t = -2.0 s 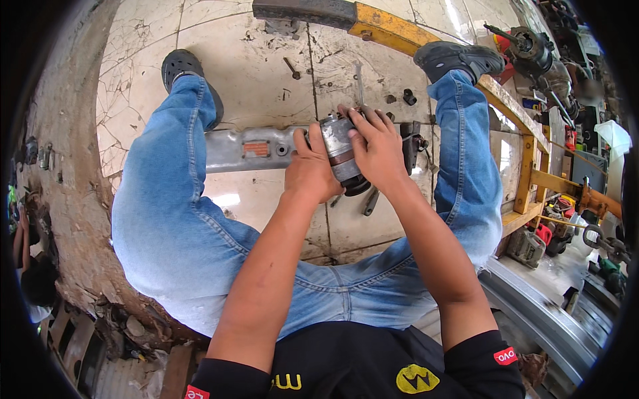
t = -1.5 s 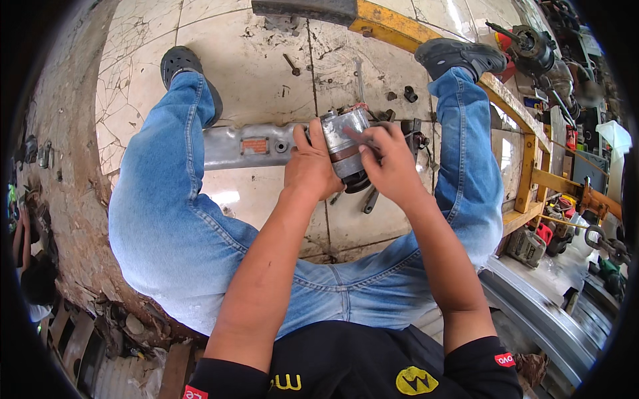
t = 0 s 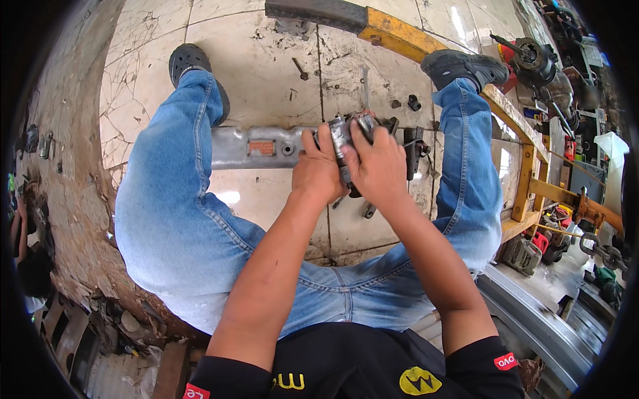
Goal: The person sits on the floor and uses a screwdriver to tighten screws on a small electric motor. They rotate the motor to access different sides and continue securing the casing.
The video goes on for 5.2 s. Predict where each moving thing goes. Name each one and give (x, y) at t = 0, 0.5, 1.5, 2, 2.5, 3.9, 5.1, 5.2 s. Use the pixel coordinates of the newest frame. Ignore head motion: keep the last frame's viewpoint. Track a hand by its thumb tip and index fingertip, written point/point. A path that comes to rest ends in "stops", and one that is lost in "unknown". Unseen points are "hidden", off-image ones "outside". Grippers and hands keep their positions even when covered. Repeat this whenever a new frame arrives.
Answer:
small dark piece of sandpaper: (365, 128) (362, 132) (372, 125) (367, 146) (365, 124) (349, 123) stops
right hand: (347, 146)/(358, 122) (348, 151)/(355, 129) (357, 142)/(363, 122) (357, 162)/(360, 142) (352, 145)/(356, 123) (348, 144)/(354, 124) (340, 143)/(349, 128) (347, 138)/(356, 125)

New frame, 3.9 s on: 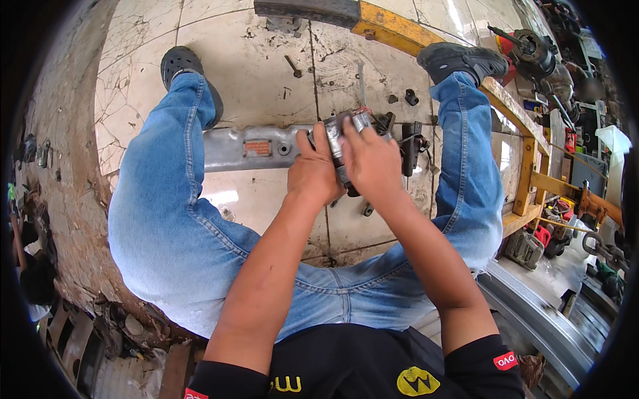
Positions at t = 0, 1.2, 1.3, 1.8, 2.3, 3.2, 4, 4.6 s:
small dark piece of sandpaper: (343, 120) (342, 123) (346, 119) (355, 118) (384, 108) (336, 122) (343, 133) (345, 133)
right hand: (343, 142)/(349, 121) (335, 141)/(344, 125) (342, 136)/(352, 122) (342, 137)/(351, 121) (384, 118)/(382, 116) (335, 147)/(340, 128) (353, 161)/(348, 141) (353, 158)/(348, 138)

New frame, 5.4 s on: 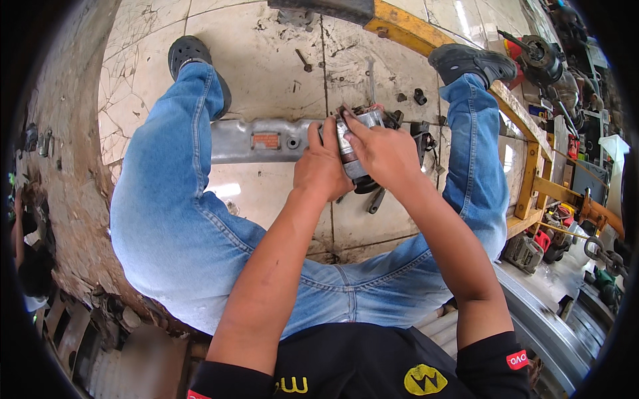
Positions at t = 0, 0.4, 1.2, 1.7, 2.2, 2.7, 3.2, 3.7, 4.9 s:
silver electric motor (alternator): (358, 149) (357, 148) (353, 150) (356, 150) (354, 150) (354, 151) (352, 149) (351, 148) (341, 148)
small dark piece of sandpaper: (343, 112) (354, 116) (369, 118) (373, 128) (365, 111) (369, 126) (367, 126) (421, 122) (358, 131)
left hand: (351, 189)/(326, 119) (351, 189)/(325, 120) (345, 189)/(318, 117) (346, 188)/(321, 115) (346, 188)/(319, 116) (344, 189)/(317, 117) (345, 188)/(316, 115) (333, 185)/(315, 113) (334, 189)/(318, 119)
right hand: (351, 138)/(348, 117) (354, 139)/(355, 120) (371, 137)/(368, 125) (378, 147)/(375, 136) (371, 133)/(368, 120) (371, 143)/(367, 129) (367, 146)/(365, 132) (420, 127)/(413, 129) (357, 169)/(358, 138)

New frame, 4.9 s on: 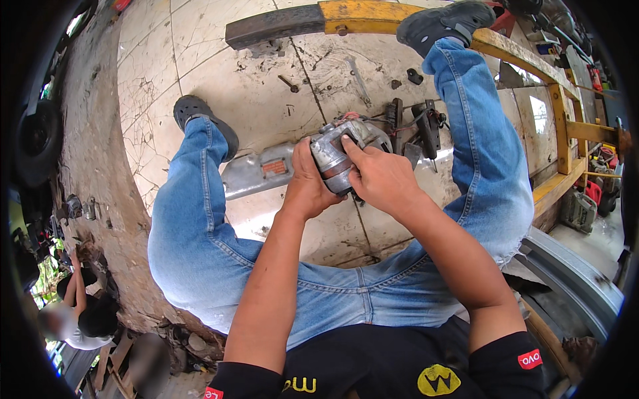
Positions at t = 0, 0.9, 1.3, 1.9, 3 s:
small dark piece of sandpaper: (345, 136) (345, 124) (348, 135) (348, 124) (350, 121)
right hand: (354, 173)/(349, 142) (347, 162)/(347, 128) (356, 168)/(349, 139) (355, 159)/(351, 129) (355, 154)/(350, 126)

